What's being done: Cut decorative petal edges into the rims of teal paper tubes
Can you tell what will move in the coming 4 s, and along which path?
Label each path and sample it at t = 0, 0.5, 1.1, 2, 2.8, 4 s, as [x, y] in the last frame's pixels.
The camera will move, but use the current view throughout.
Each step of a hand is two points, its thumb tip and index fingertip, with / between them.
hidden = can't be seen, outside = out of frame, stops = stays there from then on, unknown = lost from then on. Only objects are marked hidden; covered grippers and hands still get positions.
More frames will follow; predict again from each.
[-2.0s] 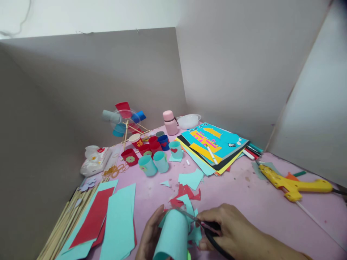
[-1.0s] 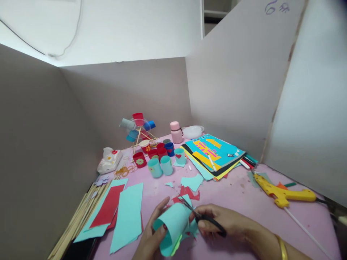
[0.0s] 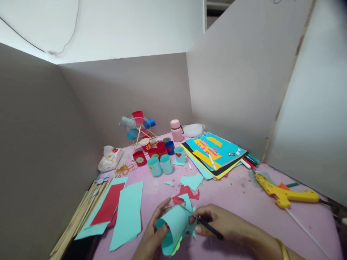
teal paper tube with green flower: [173, 227] [173, 228] [166, 219] [171, 218] [187, 236] [160, 211]
black-handled scissors: [200, 220] [199, 219] [199, 215] [198, 211] [203, 211] [189, 219]
left hand: [166, 221]/[169, 200] [166, 221]/[170, 200] [163, 212]/[160, 196] [165, 214]/[165, 199] [180, 254]/[186, 210] [161, 216]/[166, 207]

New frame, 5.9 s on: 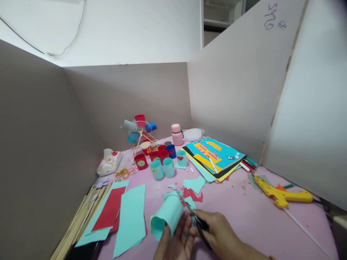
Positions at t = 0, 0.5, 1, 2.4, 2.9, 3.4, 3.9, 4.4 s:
teal paper tube with green flower: [167, 217] [168, 214] [174, 216] [177, 217] [175, 218] [169, 216] [178, 223] [177, 221]
black-handled scissors: [196, 220] [196, 220] [198, 215] [201, 214] [201, 215] [201, 218] [200, 215] [201, 215]
left hand: [168, 221]/[184, 214] [167, 218]/[175, 209] [172, 222]/[178, 212] [173, 217]/[176, 208] [172, 217]/[170, 202] [165, 214]/[162, 201] [175, 220]/[173, 204] [174, 221]/[171, 204]
right hand: [190, 229]/[192, 230] [192, 238]/[191, 228] [193, 226]/[192, 223] [196, 224]/[197, 224] [198, 222]/[195, 226] [202, 231]/[193, 225] [201, 228]/[192, 218] [200, 223]/[196, 226]

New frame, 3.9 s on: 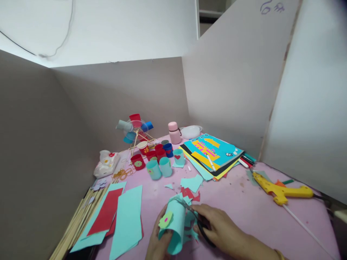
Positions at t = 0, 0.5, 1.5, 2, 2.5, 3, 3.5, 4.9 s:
black-handled scissors: [197, 216] [198, 215] [198, 218] [198, 218] [199, 215] [199, 219] [198, 217] [203, 211]
right hand: [197, 229]/[188, 219] [196, 224]/[193, 227] [199, 232]/[188, 222] [197, 227]/[192, 227] [200, 229]/[189, 219] [201, 229]/[190, 223] [200, 226]/[195, 229] [200, 203]/[188, 216]

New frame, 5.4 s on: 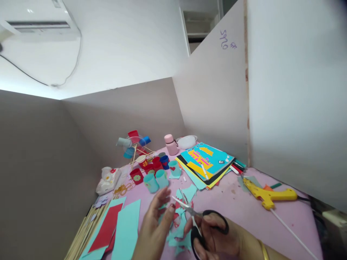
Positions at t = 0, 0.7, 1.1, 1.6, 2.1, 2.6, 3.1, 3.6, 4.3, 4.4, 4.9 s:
teal paper tube with green flower: hidden hidden [161, 219] [161, 219] [157, 227] [166, 244] [168, 244] [184, 247] [179, 246] [180, 247] [174, 245]
black-handled scissors: [197, 217] [206, 217] [211, 221] [203, 203] [196, 205] [192, 216] [193, 218] [196, 213] stops
left hand: [170, 202]/[166, 190] [179, 189]/[181, 186] [186, 196]/[187, 202] [150, 207]/[146, 203] [147, 221]/[148, 222] [165, 237]/[169, 229] [174, 245]/[165, 219] [188, 253]/[182, 225] [180, 252]/[173, 221] [182, 254]/[174, 221] [178, 238]/[175, 220]
right hand: [202, 217]/[184, 239] [215, 219]/[198, 242] [223, 221]/[204, 249] [206, 198]/[192, 205] [189, 207]/[185, 205] [184, 227]/[182, 213] [182, 232]/[183, 212] [186, 219]/[185, 211] [189, 218]/[187, 208] [188, 221]/[186, 208] [191, 217]/[186, 211]

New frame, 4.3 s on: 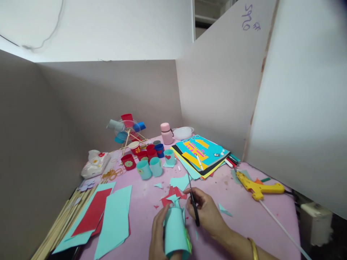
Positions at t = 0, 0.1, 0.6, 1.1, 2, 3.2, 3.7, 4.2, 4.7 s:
teal paper tube with green flower: [177, 233] [178, 234] [172, 232] [154, 228] [157, 224] [157, 229] [161, 228] [156, 226] [158, 224]
black-handled scissors: [193, 200] [193, 202] [193, 203] [185, 216] stops
left hand: [173, 237]/[168, 207] [175, 239]/[169, 208] [173, 224]/[169, 207] [153, 218]/[152, 205] [156, 220]/[154, 206] [161, 225]/[158, 208] [162, 226]/[160, 209] [156, 220]/[155, 206] [158, 218]/[154, 202]
right hand: [184, 206]/[182, 196] [183, 208]/[181, 196] [186, 204]/[181, 199] [180, 233]/[178, 213] [180, 233]/[177, 218] [183, 231]/[177, 215] [182, 227]/[180, 221] [181, 230]/[176, 214] [178, 231]/[180, 224]

